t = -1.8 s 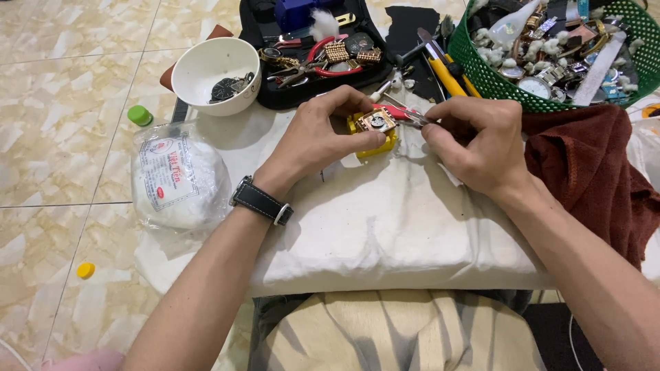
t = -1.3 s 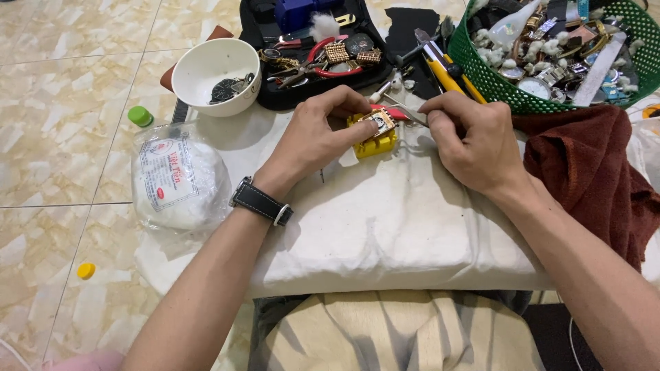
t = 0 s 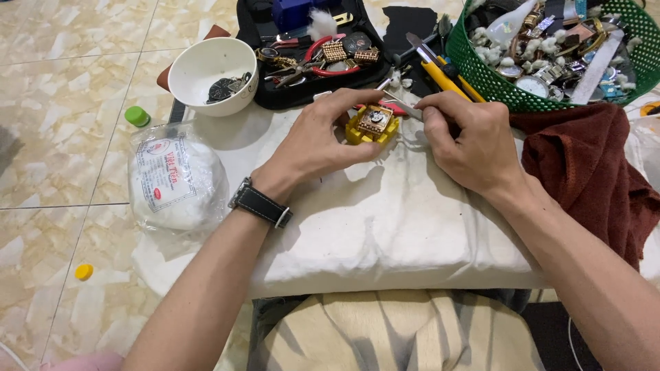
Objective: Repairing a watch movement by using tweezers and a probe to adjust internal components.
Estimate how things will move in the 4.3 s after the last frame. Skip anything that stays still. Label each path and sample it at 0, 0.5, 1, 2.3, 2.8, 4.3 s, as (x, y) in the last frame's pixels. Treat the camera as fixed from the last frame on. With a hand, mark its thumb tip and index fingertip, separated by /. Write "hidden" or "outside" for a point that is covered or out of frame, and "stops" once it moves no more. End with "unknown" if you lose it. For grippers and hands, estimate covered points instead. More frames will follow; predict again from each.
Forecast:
curved metal tweezers: (417, 113) (412, 112) (410, 114) (416, 104) (407, 86) (404, 97)
left hand: (386, 147)/(384, 92) (386, 140)/(369, 92) (379, 141)/(372, 96) (377, 129)/(375, 100) (372, 126)/(375, 103) (377, 129)/(371, 98)
right hand: (432, 104)/(416, 108) (425, 101)/(414, 105) (422, 105)/(414, 112) (413, 111)/(411, 96) (389, 101)/(399, 104) (409, 106)/(398, 104)

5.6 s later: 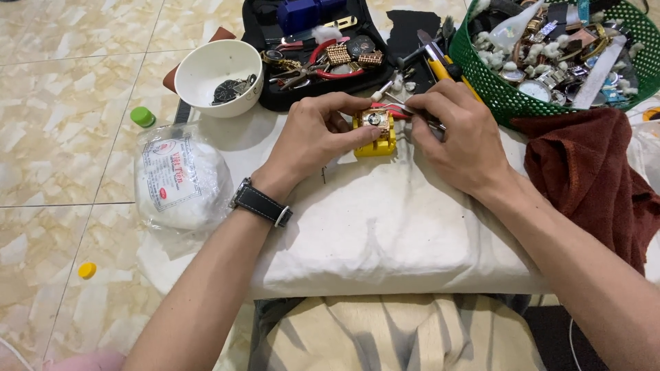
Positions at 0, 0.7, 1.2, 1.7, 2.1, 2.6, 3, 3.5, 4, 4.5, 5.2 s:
left hand: (381, 133)/(372, 103) (380, 132)/(372, 106) (364, 120)/(373, 105) (354, 122)/(365, 111) (362, 125)/(362, 118) (363, 120)/(361, 120) (362, 117)/(359, 122) (360, 114)/(360, 121) (360, 114)/(359, 119) (374, 118)/(369, 107) (376, 119)/(374, 103)

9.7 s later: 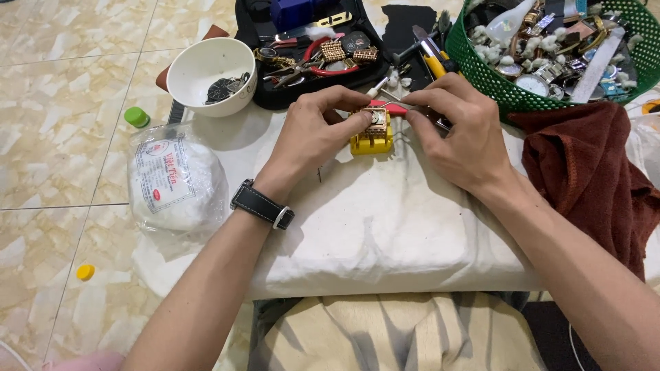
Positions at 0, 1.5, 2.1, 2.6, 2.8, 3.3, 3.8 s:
right hand: (415, 107)/(405, 96) (408, 112)/(401, 106) stops

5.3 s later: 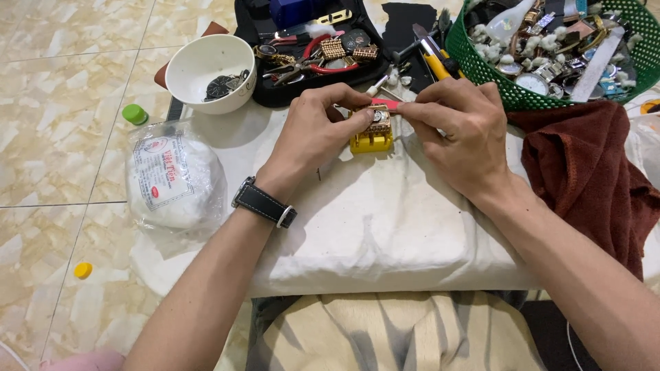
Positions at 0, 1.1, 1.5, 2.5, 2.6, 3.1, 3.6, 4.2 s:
right hand: (410, 104)/(399, 108) (413, 99)/(413, 109) (405, 103)/(403, 106) (407, 109)/(405, 119) stops

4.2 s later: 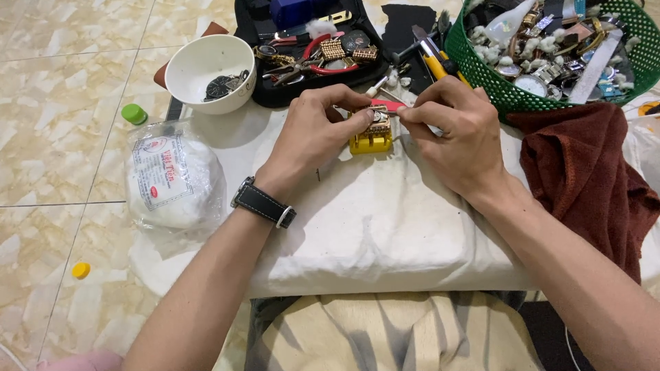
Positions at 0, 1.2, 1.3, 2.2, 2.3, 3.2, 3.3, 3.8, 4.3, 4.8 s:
right hand: (405, 109)/(405, 120) (415, 108)/(409, 100) (411, 112)/(406, 102) (413, 110)/(404, 103) (416, 111)/(405, 102) (415, 111)/(408, 102) (414, 112)/(407, 103) (411, 113)/(406, 106) stops

